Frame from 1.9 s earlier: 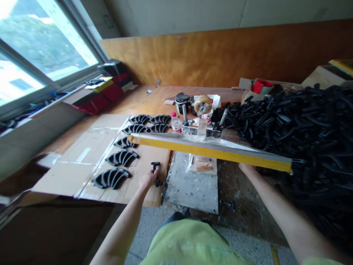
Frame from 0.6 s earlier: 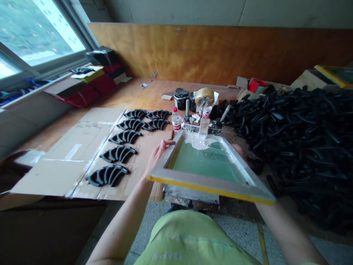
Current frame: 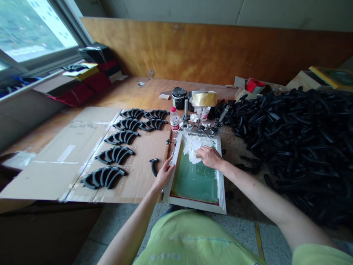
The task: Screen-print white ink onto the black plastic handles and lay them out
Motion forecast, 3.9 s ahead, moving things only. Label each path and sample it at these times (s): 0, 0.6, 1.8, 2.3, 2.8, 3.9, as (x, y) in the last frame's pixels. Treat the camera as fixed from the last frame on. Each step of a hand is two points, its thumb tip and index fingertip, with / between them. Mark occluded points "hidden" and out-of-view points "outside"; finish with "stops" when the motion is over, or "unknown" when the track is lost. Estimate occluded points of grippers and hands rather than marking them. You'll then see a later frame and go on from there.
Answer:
hinged silk-screen frame with yellow edge: (196, 171) (197, 172) (200, 139) (207, 138) (200, 169) (196, 171)
small wooden squeegee: (197, 153) (199, 143) (206, 126) (206, 126) (206, 126) (200, 154)
curved black plastic handle: hidden hidden (245, 166) (203, 157) hidden hidden
left hand: (174, 165)/(172, 158) (174, 164)/(171, 157) (149, 168)/(149, 179) (158, 138)/(163, 143) (166, 153)/(173, 153) (174, 167)/(171, 159)
right hand: (204, 155)/(200, 155) (198, 149)/(194, 142) (248, 172)/(244, 166) (205, 159)/(201, 157) (225, 144)/(223, 137) (198, 154)/(194, 149)

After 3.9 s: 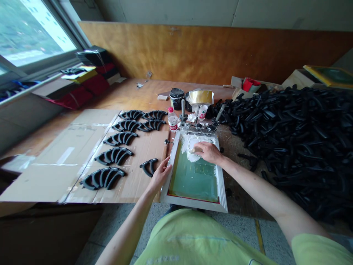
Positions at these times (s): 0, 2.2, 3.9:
hinged silk-screen frame with yellow edge: (195, 170) (197, 165) (209, 133)
small wooden squeegee: (195, 150) (198, 127) (198, 127)
left hand: (172, 165)/(169, 158) (163, 148)/(172, 149) (160, 127)/(170, 127)

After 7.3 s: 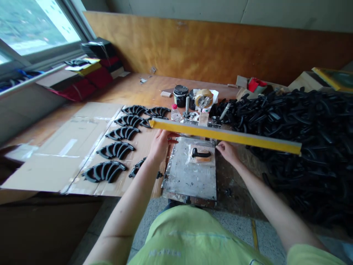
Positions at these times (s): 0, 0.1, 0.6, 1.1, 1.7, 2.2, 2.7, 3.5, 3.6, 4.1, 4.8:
hinged silk-screen frame with yellow edge: (214, 134) (214, 135) (206, 132) (206, 132) (206, 132) (206, 132) (206, 132) (206, 132) (206, 132) (206, 132) (197, 168)
curved black plastic handle: (154, 162) (154, 162) (154, 162) (154, 162) (154, 162) (153, 158) (154, 154) (158, 129) (158, 128) (158, 132) (158, 132)
curved black plastic handle: (140, 165) (140, 165) (140, 165) (140, 165) (140, 165) (143, 160) (145, 155) (152, 129) (152, 129) (153, 132) (153, 132)
curved black plastic handle: (136, 169) (136, 169) (136, 169) (136, 169) (136, 169) (137, 164) (140, 158) (147, 131) stops
curved black plastic handle: (133, 173) (133, 173) (133, 173) (133, 173) (133, 173) (132, 169) (134, 163) (141, 132) (141, 132) (143, 134) (143, 134)
curved black plastic handle: (201, 154) (203, 154) (157, 173) (131, 179) (131, 176) (128, 175) (130, 170) (137, 135) (136, 135) (138, 137) (138, 137)
left hand: (170, 126)/(174, 124) (171, 125)/(174, 123) (157, 170)/(164, 173) (138, 176)/(143, 182) (144, 176)/(140, 172) (141, 173)/(140, 171) (143, 168)/(143, 166) (147, 137)/(145, 135) (146, 139)/(144, 135) (158, 136)/(161, 134) (175, 160)/(173, 152)
right hand: (218, 147)/(217, 144) (212, 153)/(212, 149) (225, 163)/(223, 162) unknown

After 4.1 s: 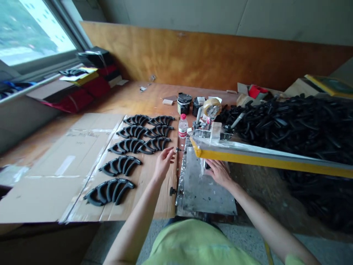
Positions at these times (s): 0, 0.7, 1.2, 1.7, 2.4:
hinged silk-screen frame with yellow edge: (243, 152) (209, 178) (209, 179) (215, 167) (225, 149)
small wooden squeegee: (216, 132) (216, 132) (213, 155) (213, 164) (216, 131)
left hand: (173, 151)/(174, 148) (193, 176)/(186, 166) (189, 176)/(186, 169) unknown
right hand: (207, 169)/(205, 161) (229, 149)/(229, 138) (218, 157)/(215, 156) (220, 168)/(214, 168) (236, 150)/(235, 151)

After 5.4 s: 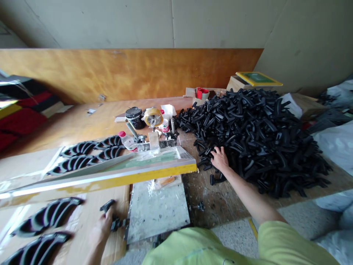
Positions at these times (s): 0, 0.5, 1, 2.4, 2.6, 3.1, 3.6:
hinged silk-screen frame with yellow edge: (132, 169) (132, 169) (132, 169) hidden (144, 207) (149, 202) (150, 202)
small wooden squeegee: (154, 141) (154, 141) (154, 141) (154, 141) (154, 141) (158, 181) (157, 175)
curved black plastic handle: hidden (199, 167) (175, 169) hidden hidden hidden hidden
right hand: (212, 158)/(211, 153) (205, 167)/(201, 167) (175, 172)/(176, 172) unknown

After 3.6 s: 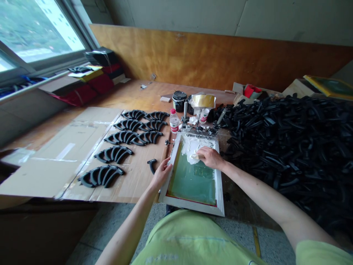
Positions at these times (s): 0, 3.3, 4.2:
hinged silk-screen frame with yellow edge: (194, 173) (206, 140) (206, 140)
small wooden squeegee: (199, 155) (200, 125) (200, 125)
white wiping cloth: hidden (213, 168) (188, 179)
left hand: (173, 165)/(171, 159) (185, 183)/(181, 184) (183, 184)/(181, 185)
right hand: (198, 156)/(194, 154) (213, 168)/(212, 164) (195, 184)/(184, 179)

